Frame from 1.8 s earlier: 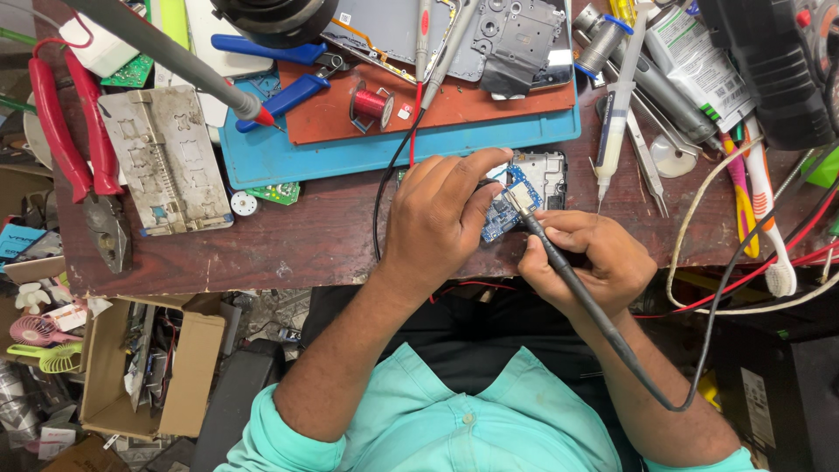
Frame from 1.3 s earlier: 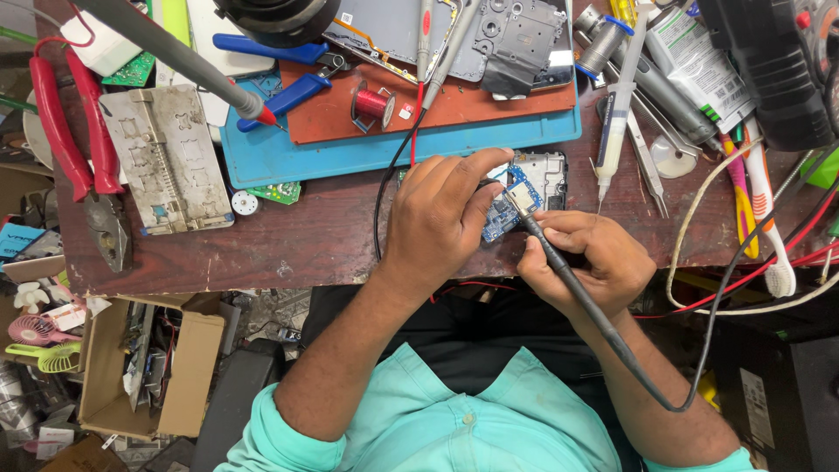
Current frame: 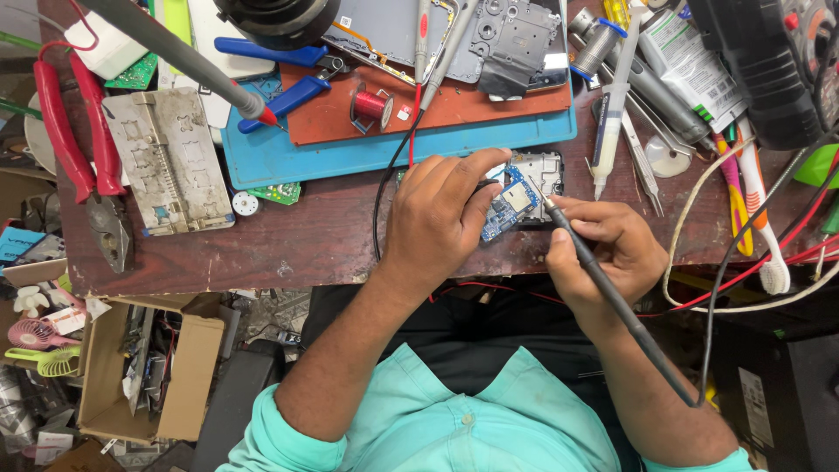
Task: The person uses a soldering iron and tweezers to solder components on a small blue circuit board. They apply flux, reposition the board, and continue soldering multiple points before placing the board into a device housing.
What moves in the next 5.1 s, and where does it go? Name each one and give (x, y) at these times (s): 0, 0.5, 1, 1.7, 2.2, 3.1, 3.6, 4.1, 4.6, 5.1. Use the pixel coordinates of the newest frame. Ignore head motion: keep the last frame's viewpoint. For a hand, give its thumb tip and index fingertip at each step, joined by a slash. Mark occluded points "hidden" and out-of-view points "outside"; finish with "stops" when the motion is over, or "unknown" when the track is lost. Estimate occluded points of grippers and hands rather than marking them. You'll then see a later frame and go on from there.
left hand: (498, 189)/(503, 152) (500, 193)/(500, 176) stops
right hand: (560, 230)/(584, 231) (555, 225)/(578, 227) (553, 225)/(576, 229) (547, 227)/(567, 229) stops

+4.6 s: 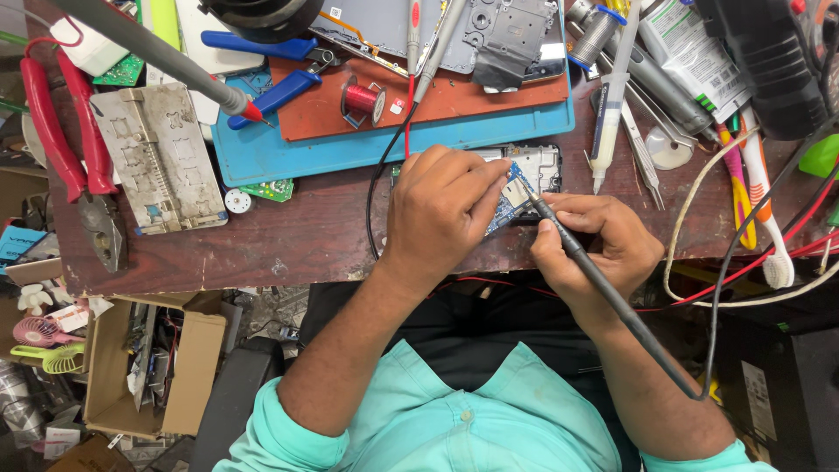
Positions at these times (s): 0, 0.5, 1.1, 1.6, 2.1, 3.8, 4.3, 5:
small blue circuit board: (507, 197) (506, 197) (506, 198) (510, 197) (507, 198) (506, 190) (503, 188) (571, 175)
open smartphone housing: (531, 168) (531, 168) (531, 168) (531, 168) (531, 168) (531, 168) (531, 168) (495, 176)
left hand: (503, 185)/(506, 166) (502, 185)/(505, 166) (499, 182)/(509, 161) (499, 183)/(515, 154) (483, 185)/(514, 146) (477, 189)/(503, 142) (486, 185)/(509, 142) (479, 212)/(483, 130)
right hand: (547, 221)/(566, 223) (546, 223)/(566, 221) (544, 221)/(564, 225) (554, 220)/(574, 222) (563, 217)/(582, 214) outside (516, 189)/(534, 125) (597, 186)/(615, 114)

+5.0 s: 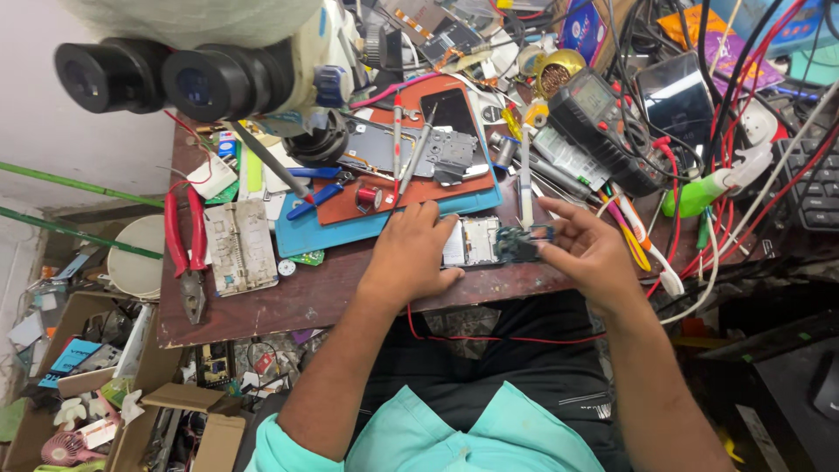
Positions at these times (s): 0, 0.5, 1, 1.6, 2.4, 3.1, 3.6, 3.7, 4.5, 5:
small blue circuit board: (520, 244) (515, 238) (528, 223) (517, 204) (483, 180) (483, 178) (492, 176) (499, 171) (523, 133) (515, 142)
open smartphone housing: (461, 244) (460, 244) (459, 264) (478, 219) (459, 214) (461, 211) (459, 209) (459, 210) (453, 197) (450, 186)
left hand: (459, 277)/(453, 219) (451, 288)/(439, 233) (447, 295)/(443, 236) (488, 256)/(466, 180) (495, 233)/(432, 175) (494, 229)/(447, 193) (494, 229)/(450, 208) (494, 230)/(454, 207) (491, 224)/(451, 196) (480, 210)/(462, 206)
right hand: (540, 249)/(541, 201) (532, 246)/(532, 198) (542, 231)/(538, 200) (532, 227)/(557, 179) (508, 193)/(520, 130) (507, 191)/(526, 138) (508, 194)/(534, 153) (513, 191)/(542, 150) (512, 156)/(539, 113) (502, 163)/(528, 119)

